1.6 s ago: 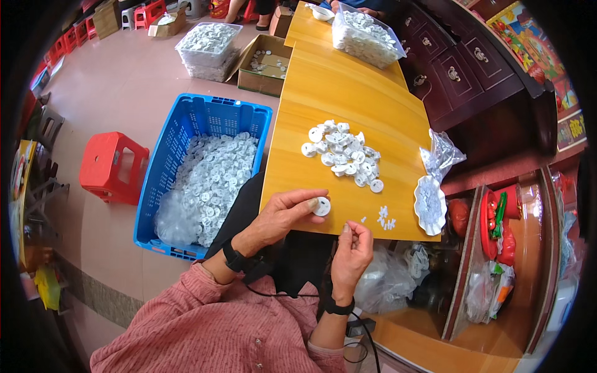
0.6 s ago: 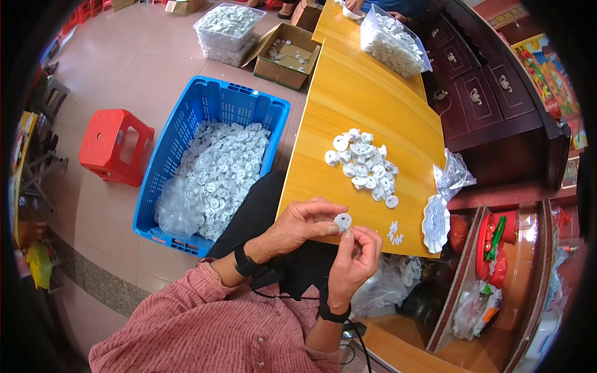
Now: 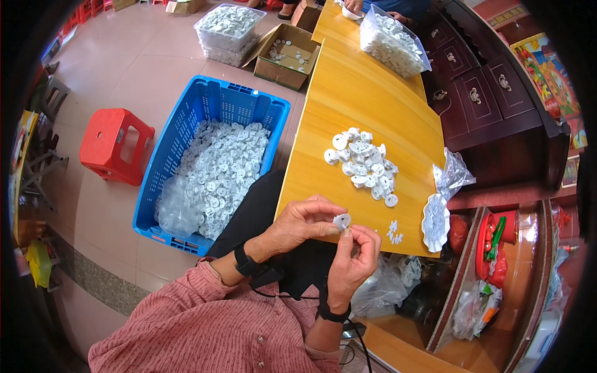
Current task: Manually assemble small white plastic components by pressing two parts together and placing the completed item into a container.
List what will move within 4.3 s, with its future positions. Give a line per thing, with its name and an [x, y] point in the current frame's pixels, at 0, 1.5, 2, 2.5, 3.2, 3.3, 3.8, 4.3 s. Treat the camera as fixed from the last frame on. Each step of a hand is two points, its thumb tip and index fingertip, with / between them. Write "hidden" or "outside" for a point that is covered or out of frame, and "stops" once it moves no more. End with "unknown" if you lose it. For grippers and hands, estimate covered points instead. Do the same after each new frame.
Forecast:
left hand: [336, 230]/[344, 212] [336, 238]/[344, 221] [337, 237]/[346, 221] [337, 234]/[345, 219] [243, 176]/[241, 172] [246, 176]/[244, 171] [323, 170]/[333, 152] [319, 184]/[323, 177]
right hand: [347, 231]/[350, 235] [346, 235]/[348, 237] [346, 235]/[349, 238] [350, 235]/[348, 238] [370, 240]/[375, 234] [368, 240]/[373, 234] [367, 245]/[372, 238] [358, 250]/[365, 242]

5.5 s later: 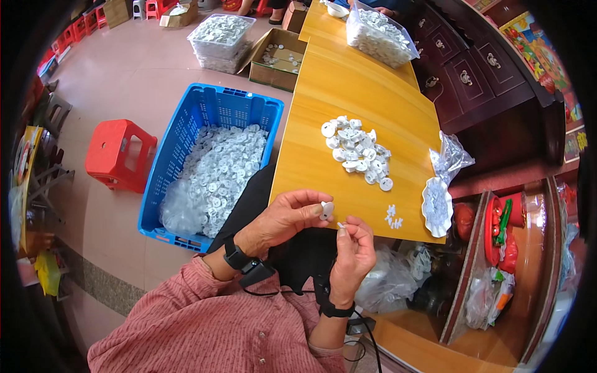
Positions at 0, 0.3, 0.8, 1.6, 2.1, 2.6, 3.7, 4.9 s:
round white plastic cap: [326, 211] [327, 210] [328, 211] [327, 212] [326, 217] [325, 215] [307, 197] hidden
left hand: [317, 206]/[329, 198] [316, 206]/[329, 198] [316, 209]/[328, 199] [318, 214]/[328, 202] [322, 223]/[331, 209] unknown
right hand: [342, 232]/[344, 230] [335, 226]/[334, 224] [335, 220]/[336, 220] [334, 220]/[338, 220] [333, 222]/[336, 223] [334, 222]/[335, 222] [341, 222]/[341, 220] [369, 192]/[377, 164]

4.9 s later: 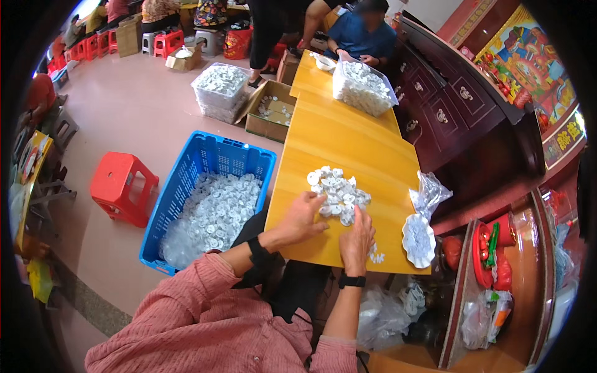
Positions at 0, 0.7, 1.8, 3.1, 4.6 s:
bunch of white plastic caps: [337, 211] [329, 231] [328, 222] stops
small white plastic pin: hidden hidden [360, 257] [345, 267] [319, 247]
left hand: [326, 228]/[325, 198] [314, 243]/[321, 221] [313, 250]/[322, 231] [313, 248]/[322, 229] [306, 235]/[315, 229]
right hand: [354, 233]/[360, 208] [337, 246]/[348, 222] [357, 272]/[362, 260] [348, 267]/[348, 265] [321, 252]/[328, 244]

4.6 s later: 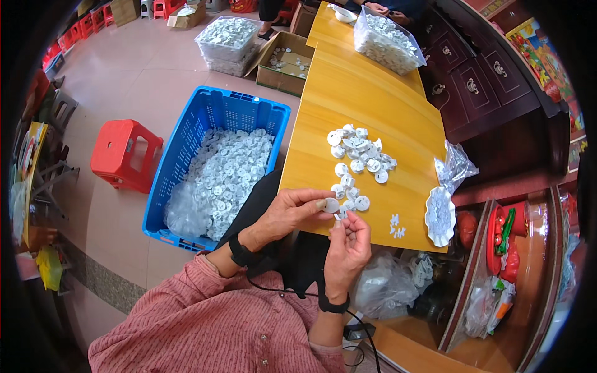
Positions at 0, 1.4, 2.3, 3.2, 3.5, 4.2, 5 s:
left hand: [323, 203]/[333, 196] [322, 211]/[329, 196] [323, 218]/[331, 201] stops
right hand: [338, 224]/[347, 214] [336, 219]/[346, 208] [335, 217]/[345, 207] [340, 216]/[341, 213] [336, 215]/[336, 218] stops

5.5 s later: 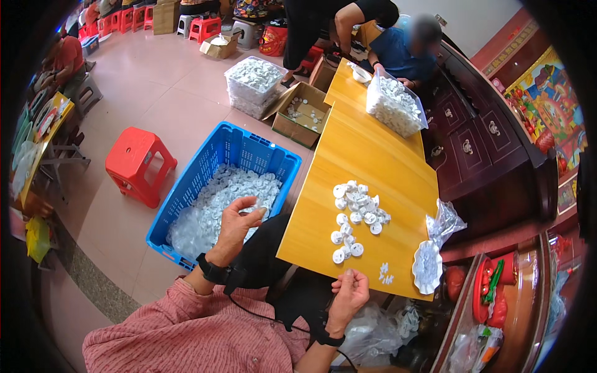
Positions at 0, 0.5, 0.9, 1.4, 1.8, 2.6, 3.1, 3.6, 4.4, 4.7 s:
round white plastic cap: [339, 256] [339, 256] [339, 256] [339, 256] [339, 253] [329, 267] stops
left hand: [263, 211]/[257, 200] [329, 314]/[333, 307] [332, 347]/[352, 329] [313, 358]/[323, 350] [311, 325]/[313, 319] [318, 259]/[328, 252] [325, 264]/[332, 256] stops
right hand: [349, 271]/[347, 272] [375, 273]/[371, 275] [406, 277]/[400, 278] [386, 270]/[383, 271] [338, 256]/[344, 254] [335, 271]/[335, 270] [359, 282]/[361, 280] [363, 289]/[372, 276] [359, 290]/[365, 276] [357, 287]/[364, 281]

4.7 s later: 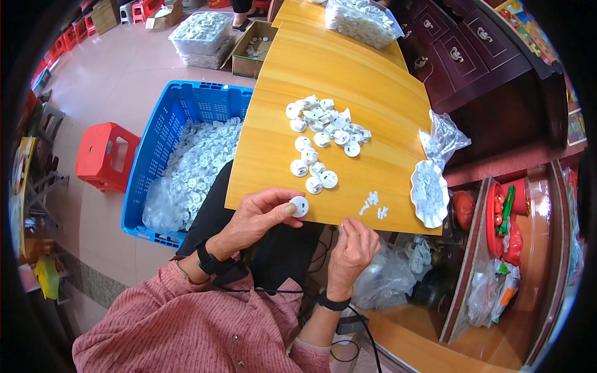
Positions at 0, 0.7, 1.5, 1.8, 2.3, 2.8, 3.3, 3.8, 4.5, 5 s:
round white plastic cap: [298, 206] [299, 207] [299, 208] [300, 208] [298, 209] [298, 211] [296, 215] [296, 218] [296, 218] [294, 213]
small white plastic pin: [347, 210] [340, 212] [325, 211] [312, 212] [304, 215] [303, 217] hidden hidden hidden hidden
right hand: [343, 228]/[350, 219] [342, 215]/[343, 207] [329, 216]/[328, 211] [315, 217]/[324, 209] [307, 220]/[319, 213] [306, 221]/[317, 214] [305, 224]/[316, 216] [303, 221]/[312, 217] [303, 221]/[303, 226] [307, 221]/[307, 224]

